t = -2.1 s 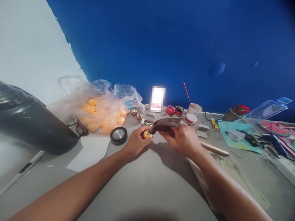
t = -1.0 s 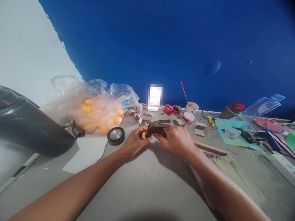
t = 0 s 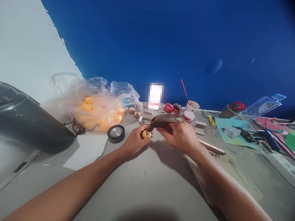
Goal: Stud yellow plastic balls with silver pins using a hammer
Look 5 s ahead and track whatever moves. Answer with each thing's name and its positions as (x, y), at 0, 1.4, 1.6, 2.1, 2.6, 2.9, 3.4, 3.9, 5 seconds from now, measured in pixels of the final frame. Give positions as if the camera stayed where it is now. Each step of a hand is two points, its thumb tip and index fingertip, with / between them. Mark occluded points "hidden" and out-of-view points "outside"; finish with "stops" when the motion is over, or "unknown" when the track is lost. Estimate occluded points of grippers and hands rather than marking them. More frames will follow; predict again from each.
yellow ball studded with silver pins: (146, 134) (139, 133) (139, 133) (140, 133) (140, 133) (140, 133) (144, 129) (150, 131) (150, 132)
claw hammer with wooden handle: (179, 130) (187, 141) (189, 139) stops
left hand: (150, 139)/(152, 134) (143, 125)/(143, 131) (144, 125)/(143, 130) (145, 125)/(144, 130) (145, 125)/(144, 130) (145, 124)/(144, 130) (149, 132)/(149, 125) (155, 135)/(154, 126) (155, 136)/(153, 128)
right hand: (159, 128)/(163, 129) (164, 123)/(164, 125) (156, 119)/(156, 121) (146, 120)/(146, 122) (146, 119)/(146, 121) (147, 118)/(146, 118) (148, 128)/(151, 130) (156, 131)/(157, 131) (154, 134)/(155, 134)

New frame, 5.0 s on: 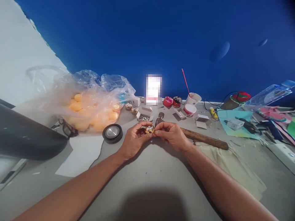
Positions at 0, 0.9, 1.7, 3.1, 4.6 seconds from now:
right hand: (153, 132)/(155, 132) (161, 126)/(162, 128) (158, 129)/(159, 130) (157, 130)/(158, 131) (154, 133)/(155, 134)

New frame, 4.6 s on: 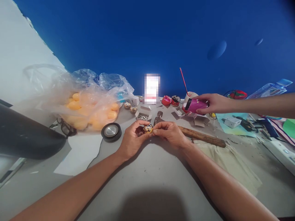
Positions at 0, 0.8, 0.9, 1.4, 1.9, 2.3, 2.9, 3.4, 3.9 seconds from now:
claw hammer with wooden handle: (188, 133) (188, 133) (188, 133) (188, 133) (188, 133) (188, 133) (188, 132) (188, 120) (178, 121)
left hand: (154, 133)/(149, 126) (153, 133)/(150, 126) (153, 133)/(150, 126) (153, 134)/(149, 127) (153, 135)/(149, 128) (154, 136)/(148, 128) (149, 130)/(145, 121) (150, 132)/(147, 123) (150, 131)/(147, 124)
right hand: (152, 131)/(154, 132) (153, 131)/(154, 133) (153, 132)/(153, 133) (153, 132)/(153, 134) (152, 134)/(154, 134) (152, 133)/(155, 134) (166, 127)/(166, 124) (165, 118)/(170, 116) (157, 121)/(161, 121)

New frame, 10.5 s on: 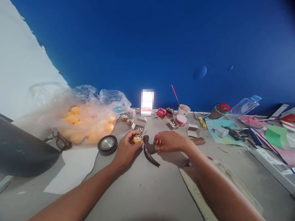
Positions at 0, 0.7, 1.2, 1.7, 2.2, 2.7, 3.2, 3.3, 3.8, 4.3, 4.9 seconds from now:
small open cardboard box of pins: (172, 125) (157, 121) (154, 122) hidden hidden hidden (152, 121) stops
left hand: (144, 141)/(141, 135) (144, 143)/(142, 137) (145, 146)/(144, 139) (146, 147)/(144, 141) (146, 147)/(144, 140) (143, 141)/(141, 133) (144, 139)/(141, 130) (144, 140)/(141, 130) (144, 139)/(141, 130) (144, 139)/(141, 131) (144, 139)/(141, 132)
right hand: (160, 148)/(157, 145) (160, 125)/(158, 126) (151, 123)/(150, 124) (141, 126)/(140, 127) (142, 126)/(142, 126) (148, 131)/(148, 133) (144, 134)/(146, 133) (144, 135)/(146, 135) (143, 137)/(143, 135) stops

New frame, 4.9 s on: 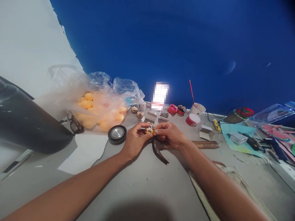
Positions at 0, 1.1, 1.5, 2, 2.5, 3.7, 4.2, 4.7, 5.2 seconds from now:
claw hammer with wooden handle: (182, 145) (182, 145) (182, 145) (182, 146) (185, 138) (186, 132) (189, 132) (188, 136) (186, 131)
left hand: (154, 134)/(151, 126) (152, 133)/(150, 127) (154, 134)/(148, 126) (152, 130)/(149, 124) (152, 133)/(148, 123) (156, 137)/(153, 127) (157, 139)/(153, 129) stops
right hand: (153, 132)/(154, 131) (153, 134)/(155, 134) (153, 132)/(156, 132) (164, 151)/(164, 143) (168, 137)/(163, 135) (163, 127)/(161, 122) (163, 126)/(160, 122) (164, 129)/(165, 128) (164, 125)/(163, 122)

